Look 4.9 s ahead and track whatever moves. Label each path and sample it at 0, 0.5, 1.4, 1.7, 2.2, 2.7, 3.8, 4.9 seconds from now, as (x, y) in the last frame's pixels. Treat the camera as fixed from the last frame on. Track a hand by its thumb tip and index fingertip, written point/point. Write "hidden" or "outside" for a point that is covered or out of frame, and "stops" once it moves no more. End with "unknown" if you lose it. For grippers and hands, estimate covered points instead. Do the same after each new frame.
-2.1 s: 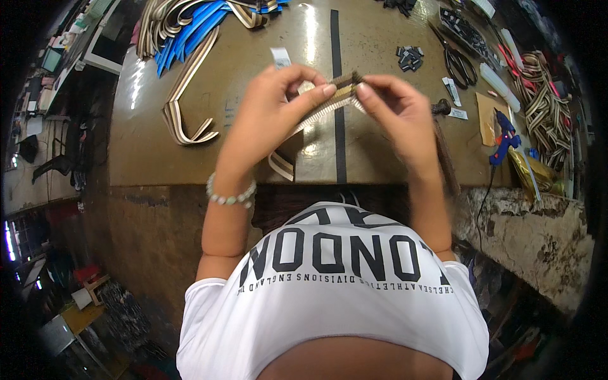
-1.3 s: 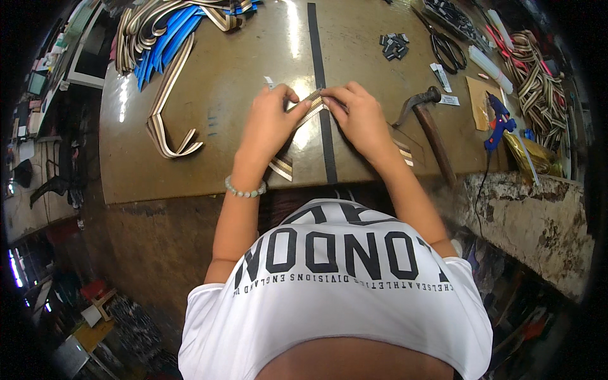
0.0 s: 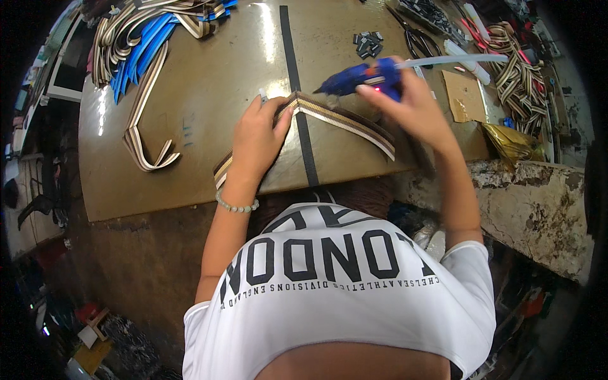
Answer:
brown striped V-shaped strap: (298, 102) (298, 103) (298, 106) (299, 108) (295, 115) (298, 115) (292, 118) (304, 118)
black webbing strip: (295, 85) (295, 85) (295, 85) (295, 85) (295, 85) (295, 85) (296, 100) (295, 80)
blue hot glue gun: (366, 80) (337, 76) (485, 122) stops
small black label: hidden hidden hidden hidden (385, 40) (302, 109) (293, 120) (292, 120)
left hand: (291, 112)/(284, 104) (291, 111)/(287, 105) (291, 115)/(284, 106) (291, 117)/(286, 106) (287, 118)/(283, 112) (289, 115)/(281, 120) (289, 122)/(286, 115) (298, 122)/(297, 103)
right hand: (363, 94)/(373, 75) (332, 87)/(351, 68) (474, 134)/(483, 151) (393, 58)/(388, 48) (387, 46)/(387, 40) (314, 115)/(310, 110) (312, 117)/(303, 108) (311, 97)/(311, 84)

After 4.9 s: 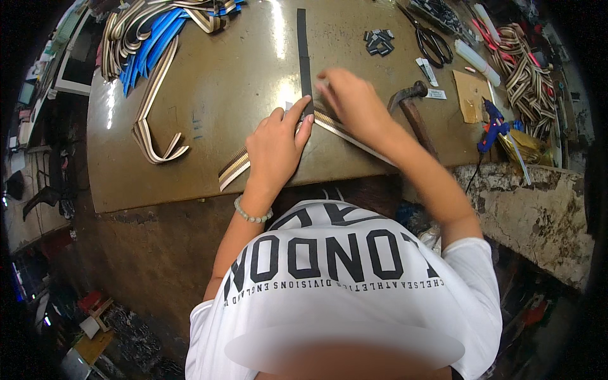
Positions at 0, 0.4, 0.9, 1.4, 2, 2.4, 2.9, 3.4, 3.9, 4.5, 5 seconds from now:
brown striped V-shaped strap: (314, 114) (307, 115) (311, 113) (302, 116) (310, 114) (290, 96) (313, 123) (311, 119) (317, 118) (316, 116) (317, 109)
black webbing strip: (306, 76) (306, 79) (306, 78) (305, 74) (305, 74) (322, 59) (311, 68) (315, 112) (315, 147) (318, 145) (320, 137)
blue hot glue gun: (495, 124) (495, 124) (495, 124) (495, 124) (495, 124) (495, 124) (495, 124) (495, 124) (495, 124) (494, 123) (400, 77)
wooden-handled hammer: (416, 119) (416, 119) (416, 119) (344, 121) (414, 102) (421, 108) stops
left hand: (309, 117)/(307, 99) (297, 120)/(300, 106) (298, 120)/(299, 107) (282, 113)/(283, 100) (304, 126)/(293, 109) (277, 101)/(289, 113) (299, 118)/(288, 115) (305, 122)/(301, 111) (307, 121)/(312, 112) (301, 122)/(303, 110) (301, 123)/(302, 112)
right hand: (321, 93)/(322, 80) (334, 141)/(315, 115) (358, 130)/(355, 99) (352, 125)/(363, 116) (416, 116)/(425, 108) (360, 98)/(341, 104) (310, 122)/(314, 132) (316, 110)/(309, 82) (324, 147)/(317, 133) (485, 132)/(491, 146) (415, 91)/(421, 70)

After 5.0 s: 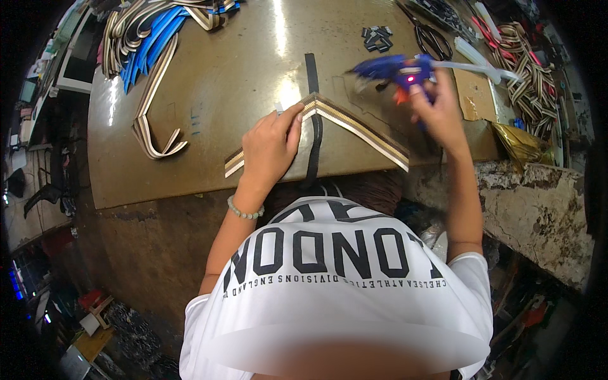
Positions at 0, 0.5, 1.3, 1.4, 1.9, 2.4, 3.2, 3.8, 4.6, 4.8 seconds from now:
blue hot glue gun: (397, 72) (360, 84) (489, 115) (493, 119) stops
white printed label: (280, 109) (280, 109) (294, 115) (317, 122) (332, 125) (335, 138) (321, 121) (317, 109) (314, 105) (315, 104)
left hand: (299, 119)/(299, 108) (299, 118)/(301, 107) (296, 127)/(279, 85) (318, 135)/(299, 85) (307, 129)/(310, 123) (327, 131)/(330, 122) (313, 123)/(308, 125) (311, 104)/(295, 107) (305, 119)/(302, 109) (308, 113)/(300, 104)
right hand: (412, 86)/(419, 66) (359, 99)/(372, 67) (479, 128)/(488, 143) (460, 116)/(465, 123) (354, 120)/(339, 110) (341, 122)/(325, 106) (326, 123)/(327, 124) (320, 107)/(329, 117) stops

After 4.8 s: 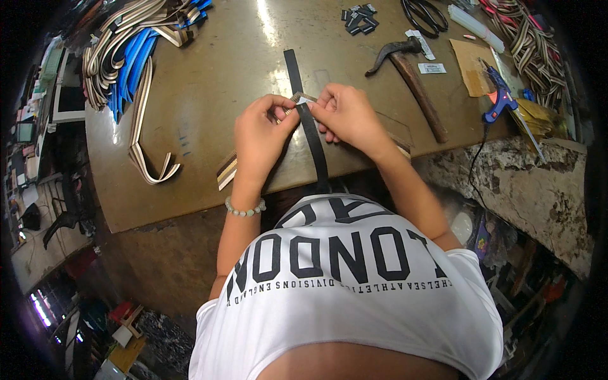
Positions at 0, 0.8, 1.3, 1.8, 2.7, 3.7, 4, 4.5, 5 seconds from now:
brown striped V-shaped strap: (301, 100) (310, 108) (302, 117) (297, 119) (298, 119) (300, 121) (216, 76) (114, 31) hidden
black webbing strip: (312, 135) (304, 82) (297, 55) (292, 59) (292, 59) (286, 65) (227, 30) outside hidden
wooden-handled hammer: (415, 88) (415, 88) (411, 80) (414, 77) (397, 106) (392, 97) (393, 98) (392, 96) (387, 95)
white printed label: (304, 102) (316, 111) (316, 111) (316, 111) (316, 111) (317, 118) hidden hidden hidden
left hand: (297, 113)/(287, 105) (301, 114)/(296, 100) (293, 115)/(296, 102) (266, 109)/(270, 92) (316, 119)/(285, 109) (282, 140)/(272, 124) (196, 89)/(195, 82) (105, 32)/(93, 33) outside
right hand: (308, 107)/(319, 112) (305, 77)/(297, 74) (425, 78)/(429, 81) (410, 69)/(413, 49) (401, 102)/(392, 109) (392, 102)/(398, 89) (391, 100)/(398, 89) (388, 102)/(397, 92) (381, 105)/(393, 96)

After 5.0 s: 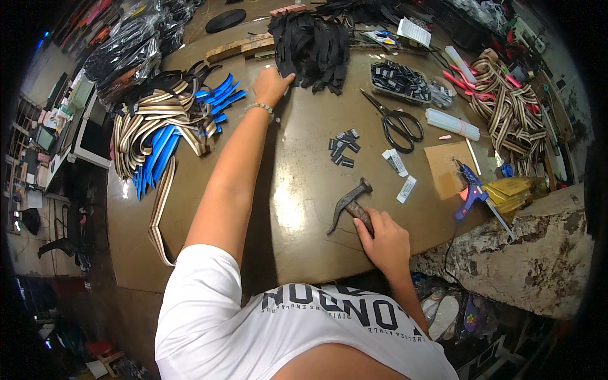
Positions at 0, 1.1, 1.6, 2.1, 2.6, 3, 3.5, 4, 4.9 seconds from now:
blue hot glue gun: (472, 190) (470, 179) (471, 185) (471, 185) (471, 185) (471, 185) (471, 185) (471, 185) (319, 210)
wooden-handled hammer: (362, 216) (374, 219) stops
black webbing strip: hidden (259, 79) (243, 135) (286, 162) (293, 160) (282, 190) (286, 196) (283, 213) (286, 208)
black webbing strip: hidden hidden (259, 106) (261, 164) (237, 167) (235, 172) stops
left hand: (291, 79)/(277, 78) (254, 82)/(252, 80) (243, 171)/(239, 160) (248, 227)/(249, 216) (198, 202)/(189, 187) (280, 249)/(277, 250) (293, 271)/(284, 261) (289, 273)/(286, 253) (293, 274)/(288, 255)
right hand: (358, 222)/(370, 213) (463, 186)/(469, 188) (373, 224)/(370, 209) (272, 223)/(274, 230) (289, 206)/(289, 207) (276, 219)/(281, 220) (261, 131)/(272, 120) (465, 209)/(475, 216) (324, 221)/(327, 197)

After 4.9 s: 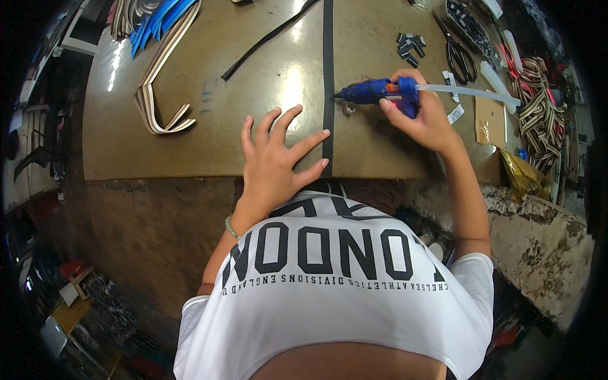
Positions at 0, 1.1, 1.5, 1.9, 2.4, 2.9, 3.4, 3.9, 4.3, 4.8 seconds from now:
blue hot glue gun: (382, 92) (502, 140) (508, 148) (508, 148) (508, 148) (508, 148) (508, 131) (381, 66) (384, 91) (383, 96)
black webbing strip: (329, 84) (330, 65) stops
brown striped V-shaped strap: (144, 87) (146, 93) (145, 80) (365, 62) (327, 87) (330, 88) (327, 85) (331, 88) stops
left hand: (320, 163)/(324, 136) (159, 89)/(135, 102) (140, 80)/(131, 85) (319, 73)/(318, 58) (317, 84)/(304, 85) (316, 89)/(320, 80) (309, 94)/(312, 78) (312, 95)/(315, 87) stops
right hand: (383, 106)/(391, 83) (493, 146)/(496, 158) (460, 145)/(456, 129) (377, 81)/(364, 41) (338, 92)/(341, 80) (355, 108)/(358, 91) (501, 122)/(506, 135) (372, 76)/(391, 66) (373, 103)/(390, 81) (371, 103)/(393, 94)

